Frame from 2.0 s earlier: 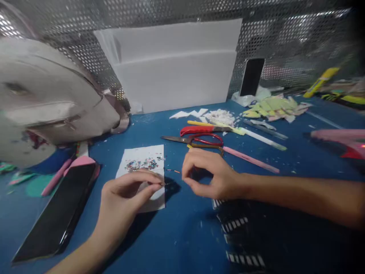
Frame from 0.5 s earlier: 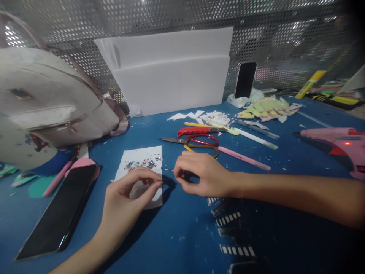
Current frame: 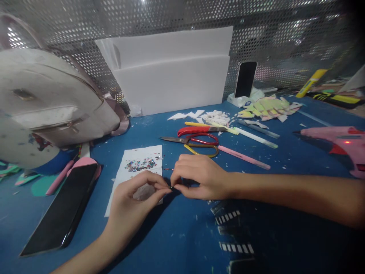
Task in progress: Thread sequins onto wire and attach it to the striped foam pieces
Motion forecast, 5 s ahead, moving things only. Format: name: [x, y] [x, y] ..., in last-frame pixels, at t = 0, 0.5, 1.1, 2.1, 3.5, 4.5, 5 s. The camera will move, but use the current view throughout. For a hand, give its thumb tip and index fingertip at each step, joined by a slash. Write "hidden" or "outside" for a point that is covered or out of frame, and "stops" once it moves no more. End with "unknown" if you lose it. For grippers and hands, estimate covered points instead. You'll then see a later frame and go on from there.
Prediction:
thin wire strung with sequins: [170, 169] [169, 169] [170, 168] [178, 170] [172, 170] stops
left hand: [168, 188]/[167, 189] [175, 196]/[165, 200] [172, 197]/[167, 202] [154, 156]/[157, 157] [162, 183]/[160, 178] [161, 181]/[158, 176] [159, 181]/[160, 178]
right hand: [176, 185]/[176, 188] [179, 186]/[177, 189] [177, 186]/[172, 191] [179, 159]/[181, 162] [181, 170]/[182, 171] [180, 170]/[181, 171] [180, 173]/[180, 176]

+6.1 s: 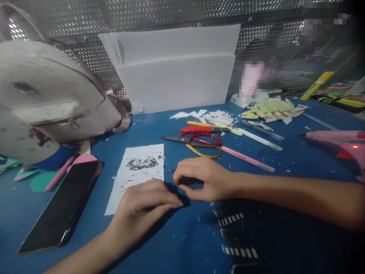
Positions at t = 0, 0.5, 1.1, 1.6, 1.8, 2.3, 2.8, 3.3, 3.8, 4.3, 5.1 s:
thin wire strung with sequins: [171, 171] [173, 167] [175, 169] [180, 172] [179, 172] [179, 171] [179, 171] [180, 172] [183, 170] [182, 168] [180, 169]
left hand: [174, 203]/[183, 207] [172, 194]/[180, 198] [159, 169]/[161, 164] [157, 156]/[159, 157] [157, 156]/[160, 157] [158, 157]/[159, 160] [154, 156]/[158, 158] [160, 156]/[157, 162] [160, 167]/[162, 169] [171, 187]/[171, 188] [171, 190]/[173, 192]
right hand: [183, 187]/[182, 190] [179, 186]/[175, 190] [180, 171]/[180, 172] [181, 169]/[181, 171] [181, 170]/[180, 171] [181, 169]/[181, 172] [181, 170]/[181, 172] [181, 170]/[180, 172] [184, 165]/[183, 166] [187, 166]/[188, 166] [186, 171]/[188, 172]

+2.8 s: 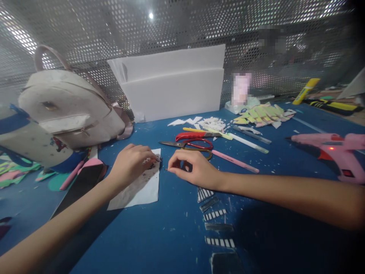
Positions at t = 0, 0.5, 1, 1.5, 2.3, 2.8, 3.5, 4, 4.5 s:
left hand: [151, 159]/[155, 161] [156, 159]/[154, 164] [154, 168]/[156, 170] [163, 185]/[162, 186] [162, 188]/[163, 189] [162, 187]/[163, 189] [163, 187]/[164, 189] [166, 188]/[160, 186] [167, 195]/[168, 206]
right hand: [171, 170]/[170, 171] [170, 170]/[170, 172] [173, 165]/[172, 166] [174, 167]/[175, 167] [173, 170]/[174, 171] [174, 171]/[173, 171] [170, 182]/[169, 184] [168, 193]/[167, 191] [172, 187]/[169, 190]

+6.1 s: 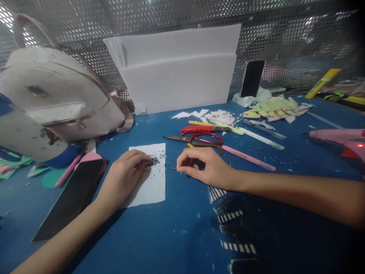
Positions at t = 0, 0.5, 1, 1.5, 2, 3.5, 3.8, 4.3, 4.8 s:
left hand: [147, 162]/[152, 162] [145, 162]/[148, 164] [143, 158]/[147, 160] [163, 175]/[163, 174] [165, 180]/[164, 172] [165, 181]/[160, 168] [164, 181]/[160, 168] [171, 187]/[169, 177] [173, 190]/[171, 178]
right hand: [178, 170]/[180, 171] [178, 171]/[179, 172] [179, 172]/[179, 173] [181, 169]/[183, 168] [182, 167]/[184, 169] [183, 167]/[184, 168] [182, 168]/[183, 168] [178, 191]/[178, 188] [180, 188]/[179, 191]

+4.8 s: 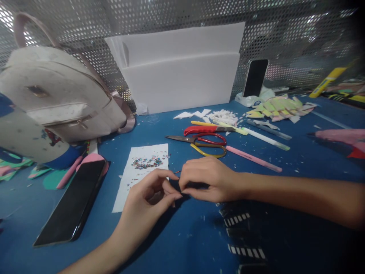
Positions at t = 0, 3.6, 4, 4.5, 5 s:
thin wire strung with sequins: [177, 172] [181, 171] [186, 172] [187, 167] [189, 168]
right hand: [185, 190]/[184, 194] [182, 168]/[182, 169] [178, 154]/[179, 156] [175, 140]/[174, 141] [177, 138]/[176, 140]

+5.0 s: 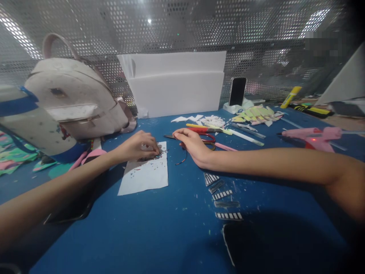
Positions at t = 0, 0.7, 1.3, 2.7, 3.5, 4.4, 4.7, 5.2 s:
thin wire strung with sequins: [184, 158] [184, 160] [185, 159] [184, 158] [178, 151] [178, 154] stops
left hand: [158, 155]/[159, 155] [162, 156]/[160, 156] [160, 153]/[161, 155] [172, 166]/[169, 168] [165, 166]/[165, 164] [162, 165]/[162, 166] stops
right hand: [175, 134]/[174, 135] [175, 135]/[175, 136] [180, 133]/[179, 135] [177, 143]/[177, 145] [180, 156]/[182, 156] [178, 153]/[180, 154] stops

